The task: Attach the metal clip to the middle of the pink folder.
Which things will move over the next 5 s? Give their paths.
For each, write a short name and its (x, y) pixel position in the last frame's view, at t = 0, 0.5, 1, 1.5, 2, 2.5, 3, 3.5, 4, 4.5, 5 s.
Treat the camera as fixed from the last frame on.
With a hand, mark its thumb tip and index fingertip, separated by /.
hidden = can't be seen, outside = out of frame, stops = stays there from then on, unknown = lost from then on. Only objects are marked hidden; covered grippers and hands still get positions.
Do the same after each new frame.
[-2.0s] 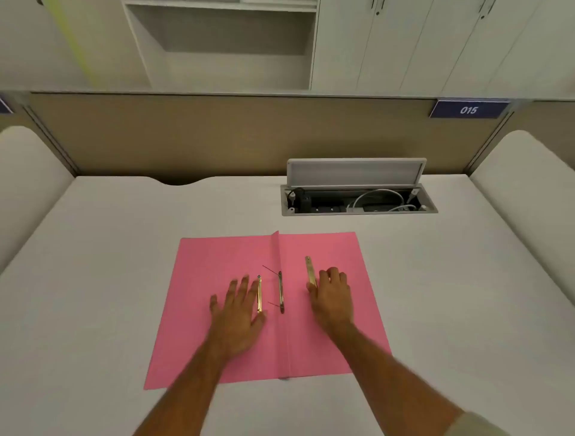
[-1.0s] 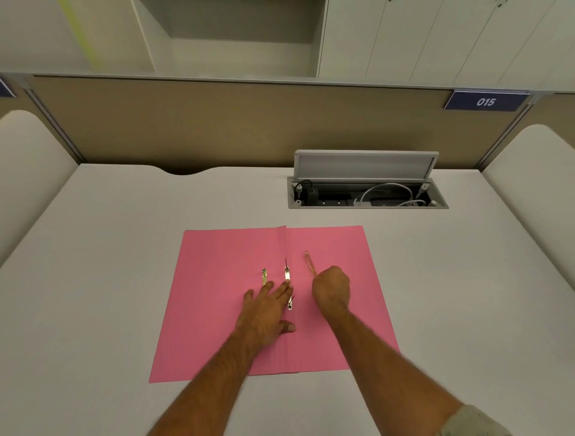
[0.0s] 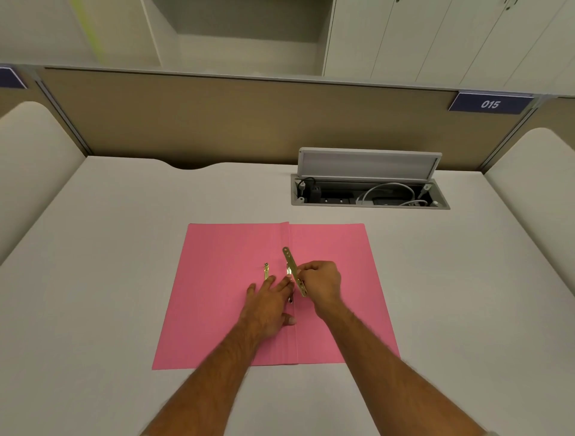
gold metal clip bar: (295, 271) (292, 274) (290, 276) (289, 283) stops
left hand: (295, 320)/(293, 279) (291, 293)/(297, 282) (293, 295)/(296, 278) (300, 318)/(284, 273) (300, 319)/(293, 279) (298, 318)/(293, 280) (298, 318)/(293, 279) (298, 318)/(293, 279) (292, 320)/(292, 279) stops
right hand: (301, 277)/(295, 273) (296, 278)/(294, 275) (295, 282)/(292, 277) (295, 286)/(292, 285) (292, 264)/(286, 258) (291, 259)/(291, 259) (285, 258)/(285, 255) (289, 248)/(295, 249) (290, 287)/(294, 292) (296, 306)/(293, 306) (291, 311)/(295, 313)

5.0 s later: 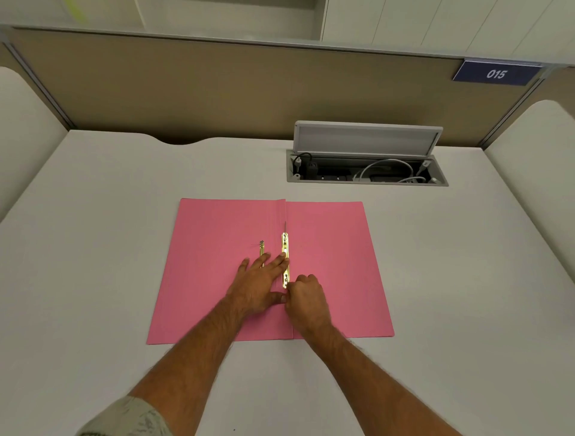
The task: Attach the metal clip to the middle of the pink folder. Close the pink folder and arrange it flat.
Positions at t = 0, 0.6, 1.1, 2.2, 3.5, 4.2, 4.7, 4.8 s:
pink folder: (272, 268) (272, 268) (272, 268) (272, 268) (284, 245) (330, 251) (329, 236) (330, 235)
left hand: (288, 295)/(287, 256) (288, 296)/(288, 256) (291, 297)/(288, 255) (210, 274)/(174, 265) (215, 204)/(224, 211) (339, 192)/(317, 185) (344, 221)/(327, 219) (339, 233)/(311, 233)
right hand: (287, 288)/(291, 289) (286, 288)/(283, 290) (293, 290)/(286, 289) (284, 298)/(290, 261) (285, 289)/(292, 249) (350, 179)/(346, 167) (351, 204)/(351, 190) (356, 215)/(356, 197)

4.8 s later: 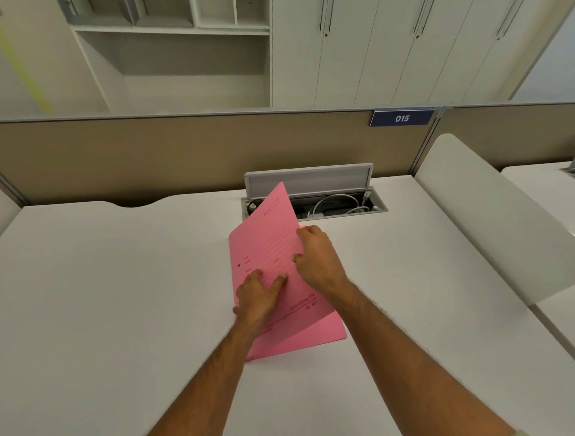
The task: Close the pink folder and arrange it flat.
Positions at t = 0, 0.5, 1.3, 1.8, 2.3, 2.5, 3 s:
pink folder: (285, 272) (283, 284) (278, 282) (234, 248) (197, 233) (199, 232) (205, 236)
left hand: (286, 269)/(264, 273) (264, 306)/(235, 300) (241, 295)/(236, 282) (191, 260)/(179, 255) (158, 256)/(148, 240) (164, 255)/(151, 238) (173, 259)/(159, 239)
right hand: (296, 251)/(295, 234) (296, 285)/(308, 259) (293, 286)/(313, 262) (274, 260)/(279, 239) (231, 242)/(232, 222) (224, 240)/(231, 217) (226, 243)/(235, 225)

